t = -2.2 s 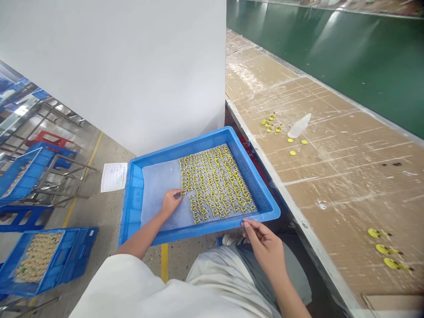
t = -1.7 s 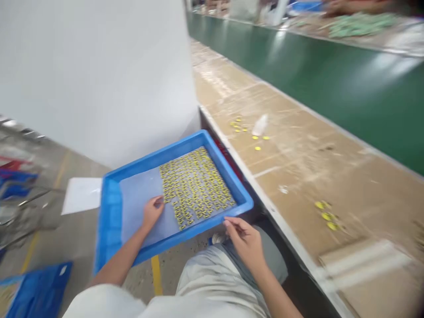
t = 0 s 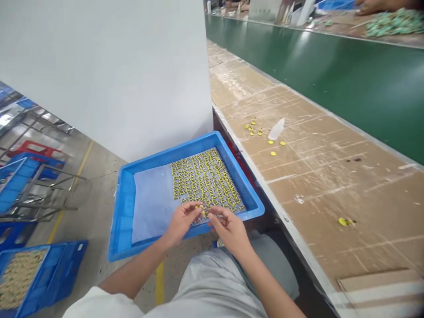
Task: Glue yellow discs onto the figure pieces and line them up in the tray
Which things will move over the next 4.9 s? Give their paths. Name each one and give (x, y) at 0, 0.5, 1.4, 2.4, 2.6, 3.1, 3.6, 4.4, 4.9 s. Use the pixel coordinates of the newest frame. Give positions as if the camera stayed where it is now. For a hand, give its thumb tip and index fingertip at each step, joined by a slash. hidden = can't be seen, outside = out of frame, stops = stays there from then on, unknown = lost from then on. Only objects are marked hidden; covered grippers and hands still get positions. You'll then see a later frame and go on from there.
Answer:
yellow and black figure piece: (345, 222) (345, 222) (345, 222) (345, 222) (343, 216) (247, 213) (194, 202) (181, 197) (179, 194)
yellow and black figure piece: (199, 208) (171, 205) (175, 204) hidden hidden hidden hidden hidden hidden
yellow and black figure piece: (203, 213) (173, 209) (173, 206) hidden hidden hidden hidden hidden hidden
left hand: (202, 208)/(203, 205) (173, 204)/(172, 202) (174, 205)/(173, 204) (189, 194)/(187, 191) (197, 195)/(195, 190) (214, 215)/(215, 204) (193, 204)/(193, 200) (183, 197)/(182, 195) (179, 193)/(177, 194)
right hand: (213, 215)/(212, 210) (225, 216)/(223, 212) (226, 217)/(223, 213) (383, 242)/(406, 238) (356, 220)/(360, 215) (257, 208)/(258, 207) (212, 205)/(213, 202) (219, 209)/(219, 207) (218, 209)/(218, 207)

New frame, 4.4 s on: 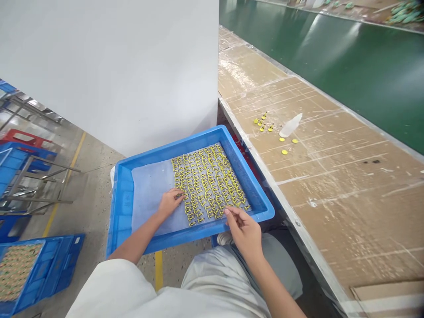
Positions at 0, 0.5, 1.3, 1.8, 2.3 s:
yellow and black figure piece: (182, 194) (180, 192) (180, 191) (176, 202) (176, 201)
left hand: (184, 195)/(183, 194) (181, 191)/(178, 191) (182, 190)/(179, 190) (172, 201)/(170, 200) (176, 200)/(175, 200)

